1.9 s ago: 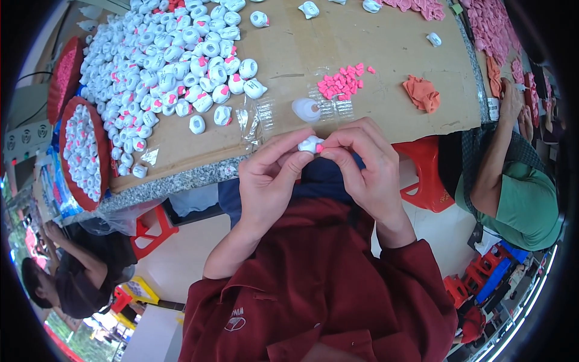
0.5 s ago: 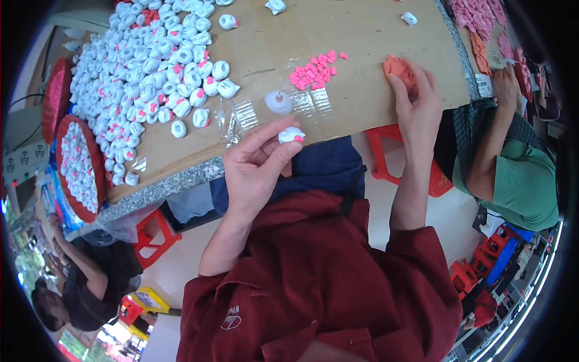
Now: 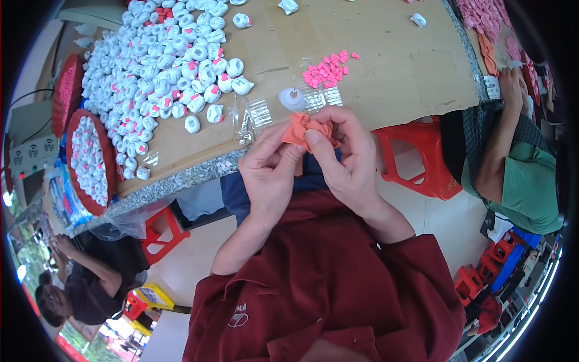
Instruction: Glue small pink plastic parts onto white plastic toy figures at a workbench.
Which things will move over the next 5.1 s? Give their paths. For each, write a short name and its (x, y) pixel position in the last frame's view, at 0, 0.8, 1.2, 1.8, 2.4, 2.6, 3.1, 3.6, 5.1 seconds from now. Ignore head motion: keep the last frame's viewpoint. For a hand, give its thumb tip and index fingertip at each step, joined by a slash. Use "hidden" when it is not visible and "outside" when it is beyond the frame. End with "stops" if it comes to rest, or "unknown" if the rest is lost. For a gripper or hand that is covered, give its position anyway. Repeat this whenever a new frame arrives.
translucent glue bottle: (292, 99) (292, 99) (292, 99) (373, 107) (350, 144) (344, 143) (345, 142) (347, 140) (292, 105)
orange cloth: (306, 132) (381, 77) stops
white toy figure: (305, 133) (310, 143) (188, 94) hidden hidden hidden hidden hidden hidden
white toy figure: (288, 6) (288, 6) (288, 6) (292, 16) (268, 130) (270, 130) (269, 128) (268, 129) (300, 140)
left hand: (302, 145)/(297, 123) (310, 153)/(310, 129) (203, 100)/(193, 86) (299, 27)/(295, 10) (280, 140)/(269, 113) (282, 142)/(273, 115) (281, 141)/(273, 113) (281, 141)/(273, 113) (299, 153)/(289, 129)
right hand: (311, 136)/(313, 120) (325, 151)/(322, 139) (306, 122)/(316, 100) (356, 118)/(370, 90) (334, 159)/(341, 128) (330, 157)/(335, 129) (332, 155)/(336, 128) (336, 155)/(339, 128) (330, 130)/(331, 121)

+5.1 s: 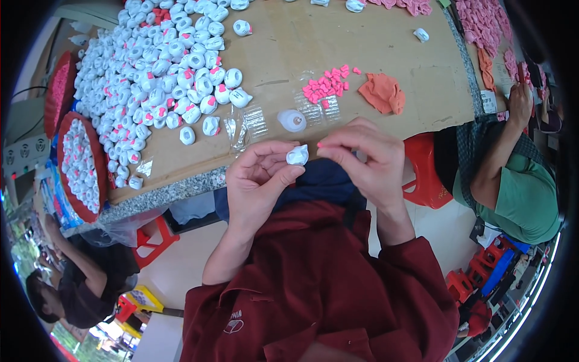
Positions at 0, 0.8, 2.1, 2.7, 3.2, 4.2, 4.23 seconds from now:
translucent glue bottle: (291, 120) (291, 120) (348, 128) (372, 132) (344, 144) (342, 132) (338, 130)
white toy figure: hidden hidden hidden (250, 40) (268, 125) (266, 133) (265, 136)
small pink plastic part: (320, 145) (311, 166) hidden hidden hidden hidden hidden
left hand: (297, 169)/(287, 144) (299, 173)/(301, 154) (236, 28)/(233, 15) (248, 55)/(250, 32) (267, 138)/(263, 111) (266, 146)/(260, 119) (265, 149)/(259, 122)
right hand: (329, 147)/(331, 139) (314, 169)/(316, 156) (332, 139)/(345, 109) (355, 143)/(364, 112) (334, 155)/(335, 130) (330, 146)/(338, 114) (324, 144)/(331, 111)

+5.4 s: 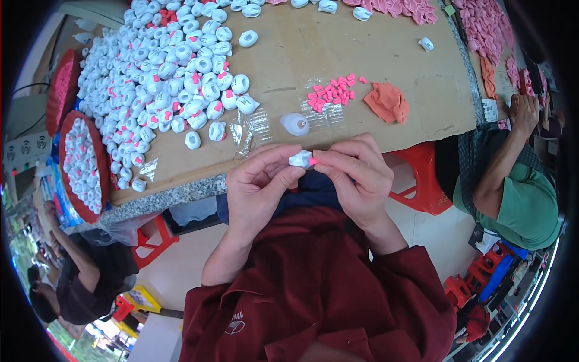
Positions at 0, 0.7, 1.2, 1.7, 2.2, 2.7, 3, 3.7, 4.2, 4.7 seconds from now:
translucent glue bottle: (295, 124) (295, 124) (295, 124) (310, 124) (353, 139) (342, 160) (342, 159) (336, 159) (339, 144) (288, 127)
white toy figure: (300, 159) (307, 168) (269, 124) (238, 57) stops
white toy figure: hidden hidden hidden hidden (245, 83) (255, 133) (257, 132) (249, 133) (252, 143) (275, 166)
small pink plastic part: (312, 161) (313, 169) (273, 120) hidden hidden hidden hidden hidden hidden hidden
left hand: (295, 171)/(293, 147) (303, 177)/(307, 159) (265, 138)/(267, 123) (222, 47)/(231, 34) (243, 94)/(245, 70) (256, 139)/(259, 118) (258, 139)/(260, 118) (255, 141)/(254, 120) (254, 153)/(254, 130) (265, 173)/(267, 153)
right hand: (320, 166)/(321, 154) (319, 169)/(323, 158) (315, 151)/(322, 137) (311, 136)/(317, 114) (340, 151)/(349, 120) (328, 173)/(336, 145) (328, 171)/(334, 145) (322, 171)/(329, 145) (326, 157)/(334, 126) (334, 127)/(346, 111)

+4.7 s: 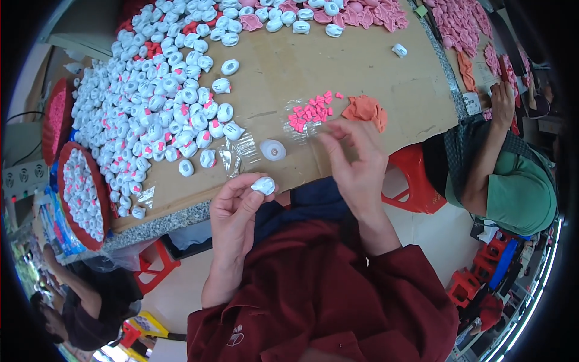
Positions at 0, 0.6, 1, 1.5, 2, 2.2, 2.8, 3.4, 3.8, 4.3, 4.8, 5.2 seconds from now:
translucent glue bottle: (272, 149) (272, 149) (272, 149) (272, 149) (288, 148) (317, 148) (337, 157) (330, 179) (331, 176) (330, 165) (287, 150) (287, 150)
white toy figure: (263, 186) (291, 175) (293, 182) (270, 174) (224, 151) stops
white toy figure: hidden hidden hidden hidden hidden (210, 57) (226, 161) (259, 169) (256, 169) (257, 172) (254, 183) (278, 177)
small pink plastic part: hidden hidden (301, 183) (276, 175) (228, 152) stops
left hand: (256, 193)/(257, 174) (290, 186)/(281, 167) (290, 193)/(287, 175) (261, 181)/(259, 167) (204, 65)/(218, 51) (207, 68)/(215, 51) (235, 174)/(222, 154) (256, 179)/(252, 158) (252, 177)/(250, 157) (252, 180)/(251, 161) (250, 191)/(247, 171) (273, 187)/(270, 168)
right hand: (317, 144)/(326, 127) (314, 173)/(309, 163) (310, 182)/(308, 170) (295, 179)/(299, 168) (287, 160)/(291, 135) (309, 162)/(314, 136) (330, 172)/(336, 136) (323, 191)/(322, 163) (322, 188)/(323, 162) (321, 180)/(323, 152) (305, 158)/(310, 133) (342, 113)/(340, 105)

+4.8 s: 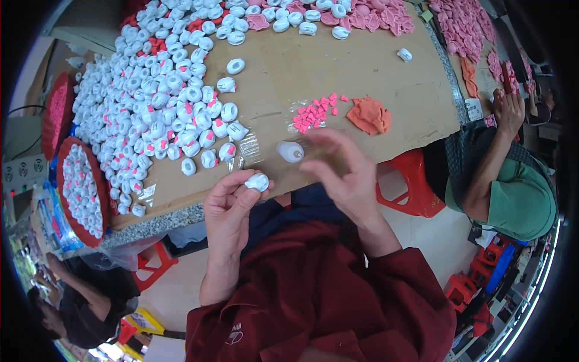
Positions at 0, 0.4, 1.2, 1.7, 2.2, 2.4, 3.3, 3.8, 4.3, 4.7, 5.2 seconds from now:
translucent glue bottle: (290, 151) (290, 151) (290, 151) (290, 151) (303, 155) (333, 156) (334, 179) (336, 171) (339, 164) (274, 144) (274, 143)
white toy figure: (257, 183) (281, 178) (296, 187) (221, 124) (229, 92) stops
white toy figure: hidden hidden hidden hidden (213, 41) (240, 72) (264, 161) (265, 158) (264, 163) (263, 183) (272, 180)
small pink plastic part: hidden (336, 107) (302, 189) hidden hidden hidden hidden hidden hidden hidden hidden
left hand: (253, 191)/(250, 171) (276, 188)/(274, 169) (294, 197)/(292, 183) (223, 133)/(221, 119) (216, 45)/(213, 31) (242, 84)/(237, 63) (267, 175)/(260, 144) (267, 173)/(262, 143) (265, 176)/(258, 148) (263, 195)/(258, 173) unknown
right hand: (309, 160)/(315, 135) (347, 116)/(345, 107) (309, 187)/(309, 179) (311, 171)/(319, 151) (302, 165)/(308, 143) (319, 168)/(329, 142) (323, 191)/(328, 161) unknown

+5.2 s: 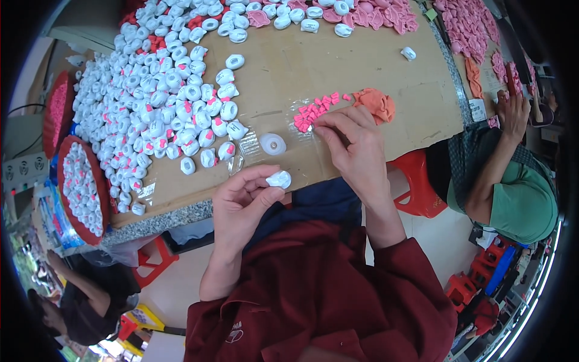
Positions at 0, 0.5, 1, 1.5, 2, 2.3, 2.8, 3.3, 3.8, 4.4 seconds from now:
translucent glue bottle: (272, 144) (272, 144) (272, 144) (272, 144) (272, 144) (272, 144) (272, 144) (272, 144) (309, 136) (359, 164)
white toy figure: (271, 181) (280, 177) (284, 176) (285, 173) (284, 173) (290, 178) (295, 182) (243, 150) (248, 100) (248, 100)
white toy figure: (238, 35) (238, 35) (238, 35) (238, 35) (238, 35) (238, 35) (238, 35) (238, 35) (244, 35) (273, 123)
small pink plastic part: hidden hidden hidden hidden (297, 130) (298, 171) (301, 183) (250, 150) hidden hidden
right hand: (328, 129)/(326, 122) (325, 135)/(323, 128) (313, 173)/(310, 167) (321, 156)/(315, 145) (313, 133)/(312, 125) (310, 175)/(307, 165) (309, 183)/(309, 172) (298, 168)/(303, 152) (305, 151)/(316, 120) (345, 174)/(356, 145)

